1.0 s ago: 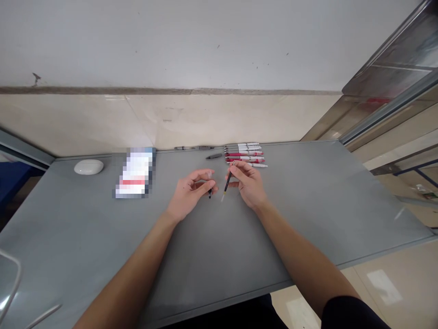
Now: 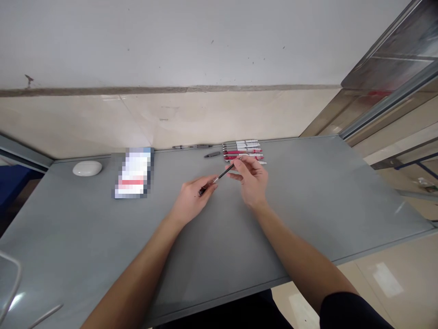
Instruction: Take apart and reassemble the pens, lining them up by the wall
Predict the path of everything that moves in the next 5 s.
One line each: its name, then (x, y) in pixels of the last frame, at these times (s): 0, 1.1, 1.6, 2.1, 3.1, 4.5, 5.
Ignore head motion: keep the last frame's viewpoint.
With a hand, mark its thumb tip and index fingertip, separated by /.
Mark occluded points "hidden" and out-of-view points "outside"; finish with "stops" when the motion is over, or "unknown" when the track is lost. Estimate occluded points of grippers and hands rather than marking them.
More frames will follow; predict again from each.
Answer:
clear pen barrel with black clip: (207, 186) (195, 178) (187, 170) (187, 170) (196, 183) (202, 176) (201, 177)
black ink refill: (224, 173) (199, 158) (185, 151) (186, 151) (197, 163) (217, 170) (217, 171)
gray pen grip with pointed tip: (213, 154) (213, 154) (208, 155) (205, 154) (224, 174) (242, 156) (241, 156)
left hand: (217, 187)/(220, 179) (200, 169)/(204, 166) (189, 162)/(192, 160) (189, 161)/(193, 160) (200, 175)/(204, 172) (210, 180)/(215, 184) (211, 181)/(215, 182)
right hand: (238, 161)/(237, 161) (220, 157)/(216, 153) (214, 154)/(207, 157) (214, 152)/(205, 157) (226, 168)/(225, 164) (249, 149)/(253, 150) (248, 150)/(252, 150)

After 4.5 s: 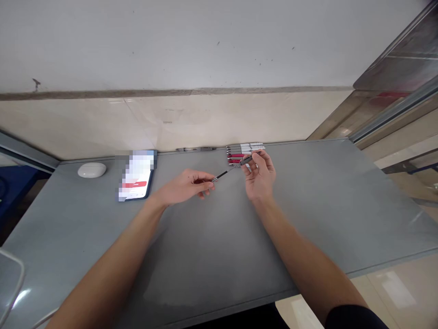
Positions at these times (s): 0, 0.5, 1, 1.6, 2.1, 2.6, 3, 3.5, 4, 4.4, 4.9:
clear pen barrel with black clip: (205, 181) (205, 181) (206, 180) (206, 180) (209, 178) (214, 176) (211, 177) (210, 189) (212, 180) (212, 189) (212, 179)
gray pen grip with pointed tip: (247, 160) (246, 161) (247, 160) (247, 161) (241, 163) (233, 168) stops
left hand: (214, 185)/(218, 188) (215, 186)/(219, 186) (215, 185)/(219, 185) (216, 185)/(218, 186) (220, 182)/(221, 183) (226, 181)/(224, 187) (222, 179)/(220, 189) (221, 183)/(222, 196) (223, 182)/(221, 190) (222, 184)/(222, 197) (222, 181)/(220, 189)
right hand: (255, 153)/(258, 154) (254, 155)/(258, 154) (254, 154)/(258, 153) (254, 155)/(258, 154) (248, 157)/(251, 156) (241, 161)/(244, 159) (238, 160)/(241, 158) (239, 166)/(240, 166) (238, 162)/(240, 163) stops

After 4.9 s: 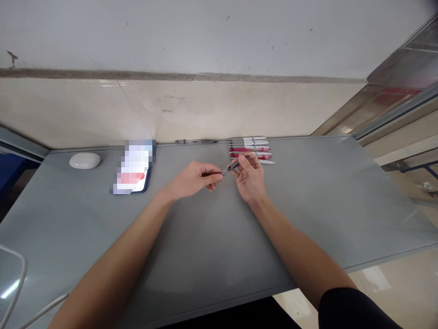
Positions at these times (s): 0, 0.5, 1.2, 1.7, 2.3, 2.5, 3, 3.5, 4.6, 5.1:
clear pen barrel with black clip: (214, 174) (214, 183) (214, 185) (213, 175) (213, 185) (213, 187) (214, 174) (214, 185) stops
left hand: (224, 176)/(222, 184) (226, 180)/(223, 190) (226, 180)/(224, 193) (224, 180)/(222, 186) (226, 180)/(224, 193) (227, 181)/(224, 195) (224, 178)/(221, 185) (225, 182)/(222, 191) (225, 180)/(222, 184) (225, 181)/(222, 186)

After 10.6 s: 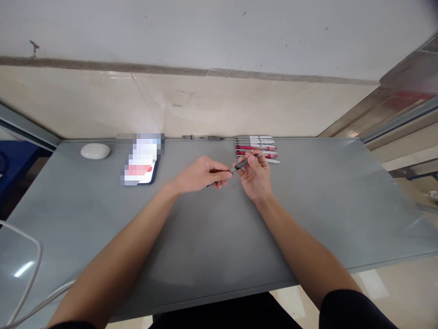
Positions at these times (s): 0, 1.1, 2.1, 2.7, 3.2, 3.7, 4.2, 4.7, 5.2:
clear pen barrel with black clip: (220, 178) (223, 171) (222, 169) (221, 178) (221, 168) (223, 178) (223, 168) (222, 183) (223, 177)

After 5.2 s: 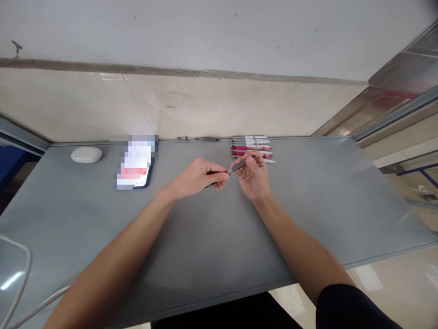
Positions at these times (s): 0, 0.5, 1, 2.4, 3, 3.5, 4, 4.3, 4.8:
clear pen barrel with black clip: (218, 179) (218, 186) (221, 171) (218, 161) (248, 158) (249, 169) (246, 166) stops
gray pen grip with pointed tip: (240, 165) (241, 169) (242, 165) (189, 158) (227, 171) (227, 173) (225, 168) stops
left hand: (229, 175)/(224, 187) (231, 179)/(226, 195) (232, 173)/(225, 187) (217, 162)/(214, 163) (205, 173)/(209, 167) (206, 174)/(206, 162) (209, 178)/(207, 160) stops
right hand: (247, 157)/(250, 157) (248, 163)/(252, 161) (251, 157)/(254, 160) (231, 163)/(231, 156) (263, 144)/(257, 143) (279, 160)/(260, 168) (271, 157)/(259, 167) (267, 157)/(259, 168) (267, 155)/(260, 166)

